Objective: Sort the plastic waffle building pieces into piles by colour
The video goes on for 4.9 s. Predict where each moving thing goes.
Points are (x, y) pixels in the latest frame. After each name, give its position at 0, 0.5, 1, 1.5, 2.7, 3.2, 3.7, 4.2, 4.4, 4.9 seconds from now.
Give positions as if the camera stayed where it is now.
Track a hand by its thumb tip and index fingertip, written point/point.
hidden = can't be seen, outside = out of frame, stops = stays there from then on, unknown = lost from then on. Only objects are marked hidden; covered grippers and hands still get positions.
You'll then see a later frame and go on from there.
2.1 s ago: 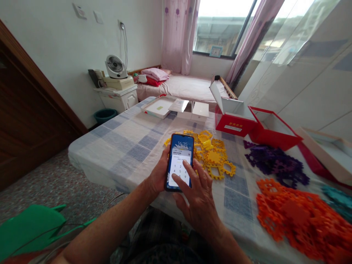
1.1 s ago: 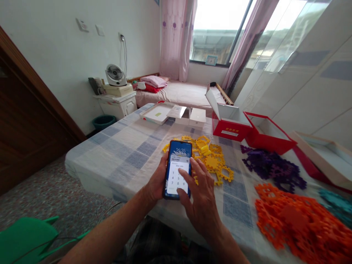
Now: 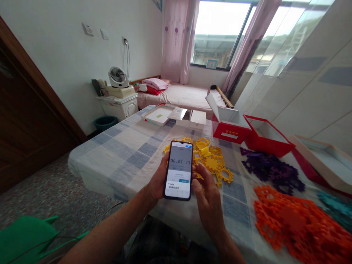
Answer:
right hand: (196, 181)/(198, 166) (188, 183)/(196, 165) (187, 180)/(192, 165) (187, 177)/(192, 165) (188, 179)/(192, 165) (187, 179)/(192, 165) (187, 178)/(192, 165) (189, 176)/(192, 164) (192, 179)/(195, 166) (196, 194)/(189, 185)

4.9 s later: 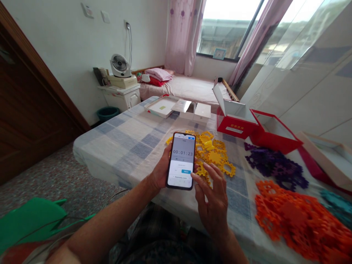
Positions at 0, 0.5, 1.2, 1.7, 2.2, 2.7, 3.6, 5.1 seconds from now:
right hand: (199, 185)/(192, 176) (202, 186)/(195, 176) (201, 186)/(194, 175) (202, 186)/(195, 177) (200, 186)/(194, 176) (195, 187)/(190, 176) (197, 186)/(194, 173) (198, 181)/(195, 169)

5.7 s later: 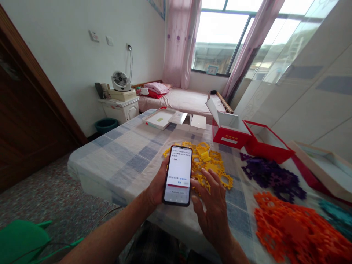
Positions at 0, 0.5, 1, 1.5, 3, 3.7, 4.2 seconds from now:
right hand: (196, 195)/(192, 183) (183, 173)/(181, 159) (196, 190)/(190, 179) (195, 194)/(191, 181) (198, 191)/(194, 180) stops

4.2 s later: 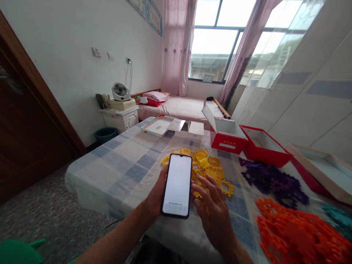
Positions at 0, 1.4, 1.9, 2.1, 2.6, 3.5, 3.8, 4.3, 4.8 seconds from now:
black smartphone: (177, 185) (146, 180) (149, 184) (150, 185) (150, 185) (150, 185) stops
left hand: (173, 165)/(192, 174) (139, 165)/(159, 169) (144, 166)/(165, 175) (144, 166)/(165, 176) (144, 166)/(165, 179) (145, 166)/(165, 177) stops
right hand: (199, 198)/(193, 187) (177, 196)/(174, 186) (160, 189)/(159, 179) (161, 193)/(160, 180) (161, 193)/(160, 180) (161, 195)/(160, 180) (161, 195)/(160, 181) (161, 193)/(159, 181) (161, 199)/(159, 181)

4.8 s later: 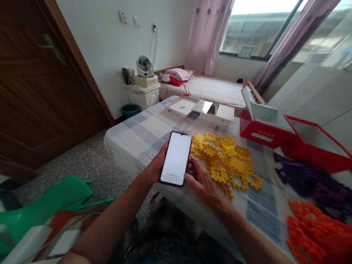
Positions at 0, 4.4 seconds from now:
black smartphone: (176, 158) (152, 148)
left hand: (171, 143)/(190, 155) (142, 140)/(144, 137)
right hand: (186, 174)/(184, 159) (215, 185)/(213, 164)

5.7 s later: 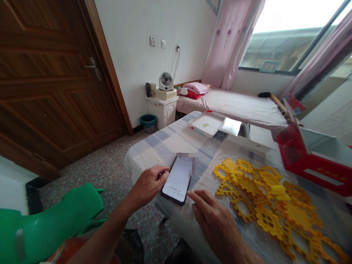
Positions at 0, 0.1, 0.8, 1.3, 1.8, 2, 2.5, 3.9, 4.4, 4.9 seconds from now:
black smartphone: (178, 178) (178, 178) (178, 178) (178, 178) (182, 179) (184, 177) (183, 171) stops
left hand: (169, 173)/(173, 170) (168, 173)/(173, 171) (168, 173)/(172, 170) (170, 174)/(172, 177) (172, 173)/(175, 178) (174, 172)/(178, 176) (175, 160)/(187, 164) (172, 159)/(191, 164) stops
right hand: (198, 206)/(185, 196) (198, 206)/(186, 195) (196, 204)/(184, 192) (196, 196)/(195, 180) (199, 187)/(194, 179) (194, 184)/(189, 176) (196, 186)/(193, 168) (193, 191)/(188, 178) (192, 181)/(187, 181) (194, 179)/(189, 187)

